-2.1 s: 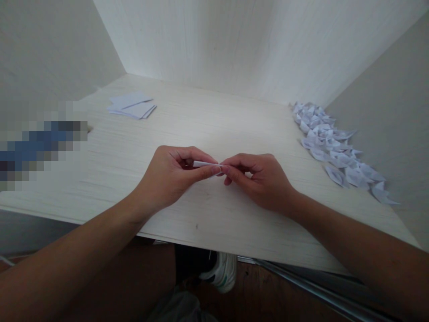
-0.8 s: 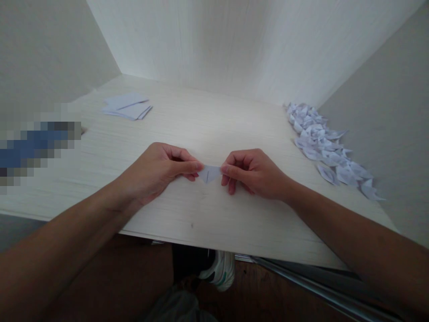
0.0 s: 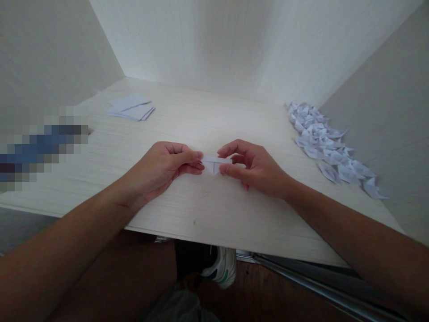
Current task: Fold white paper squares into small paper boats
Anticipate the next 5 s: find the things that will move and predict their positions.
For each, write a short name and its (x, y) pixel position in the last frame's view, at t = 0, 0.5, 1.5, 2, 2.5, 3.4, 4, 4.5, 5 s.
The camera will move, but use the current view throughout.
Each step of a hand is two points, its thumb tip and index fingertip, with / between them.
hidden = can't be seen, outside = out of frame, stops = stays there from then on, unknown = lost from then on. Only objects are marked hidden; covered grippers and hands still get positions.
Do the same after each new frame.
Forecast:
folded white paper: (215, 165) (216, 155) (217, 154) (221, 152) (221, 157) (218, 171) (220, 171) (216, 166) (219, 169)
left hand: (207, 154)/(201, 161) (211, 142)/(205, 155) (211, 146)/(209, 145) (212, 151)/(210, 141) (208, 149)/(212, 154) (211, 178)/(208, 169) (213, 182)/(211, 174) (208, 174)/(208, 155) (198, 174)/(216, 161)
right hand: (216, 169)/(220, 160) (223, 160)/(219, 161) (222, 158)/(218, 160) (218, 157)/(228, 170) (221, 162)/(227, 168) (218, 173)/(225, 176) (217, 172)/(225, 178) (226, 146)/(221, 162) (227, 156)/(224, 164)

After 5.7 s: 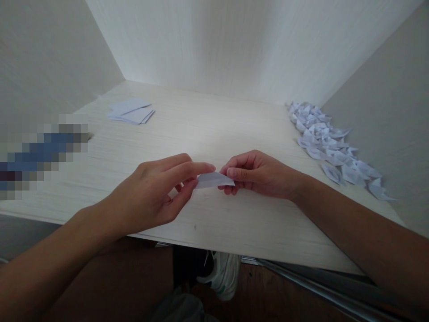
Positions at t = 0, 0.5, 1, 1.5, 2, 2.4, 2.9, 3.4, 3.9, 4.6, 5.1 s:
folded white paper: (214, 180) (207, 186) (207, 186) (206, 189) (208, 179) (205, 172) (205, 165) (208, 167) (222, 169) (224, 174) (224, 175)
left hand: (192, 183)/(213, 172) (191, 191)/(202, 182) (188, 191)/(189, 197) (188, 196)/(189, 201) (193, 188)/(199, 187) (194, 171)/(188, 172) (194, 169)/(184, 166) (203, 163)/(193, 163) (212, 158)/(206, 151) (225, 174)/(228, 165) (226, 176)/(227, 165)
right hand: (223, 174)/(220, 183) (217, 179)/(214, 173) (217, 182)/(223, 179) (218, 184)/(219, 191) (216, 181)/(219, 178) (214, 178)/(220, 176) (216, 173)/(224, 167) (213, 178)/(213, 173) (221, 168)/(223, 163) (223, 172)/(220, 176) (221, 171)/(220, 182)

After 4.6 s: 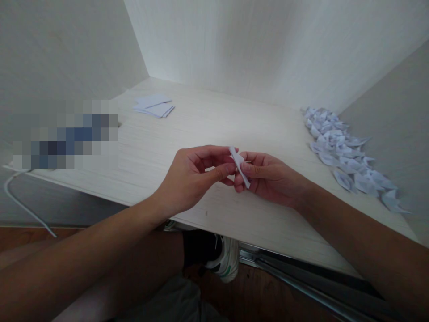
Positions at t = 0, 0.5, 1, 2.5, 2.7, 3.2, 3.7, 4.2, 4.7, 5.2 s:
folded white paper: (239, 166) (239, 168) (234, 169) (231, 168) (231, 165) (229, 163) (230, 162) (239, 162) (234, 156) (240, 177)
left hand: (241, 166)/(244, 159) (242, 168)/(243, 159) (231, 168)/(226, 159) (241, 167)/(233, 175) (239, 163)/(225, 166) (235, 155)/(218, 156) (225, 144)/(221, 154) (228, 152)/(226, 156) (226, 147)/(222, 151) (234, 169)/(237, 166)
right hand: (239, 164)/(235, 168) (238, 164)/(235, 174) (226, 168)/(229, 181) (222, 178)/(209, 158) (225, 178)/(218, 148) (239, 166)/(237, 167) (239, 170)/(242, 164) (254, 181)/(249, 158) (253, 158)/(251, 155) (252, 170)/(248, 163)

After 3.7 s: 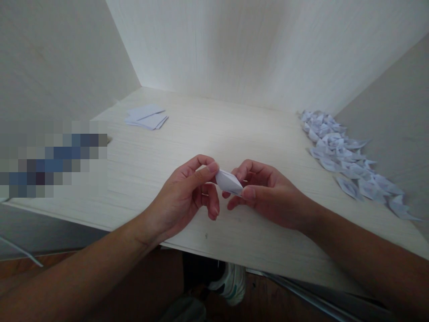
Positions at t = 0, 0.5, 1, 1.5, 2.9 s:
folded white paper: (229, 182) (238, 183) (232, 176) (240, 201) (230, 175)
left hand: (222, 162)/(217, 171) (225, 171)/(223, 176) (223, 168)/(219, 170) (233, 195)/(236, 187) (232, 176)/(221, 171)
right hand: (239, 193)/(241, 182) (256, 206)/(249, 178) (253, 177)/(251, 174) (253, 193)/(248, 183) (231, 175)/(232, 186)

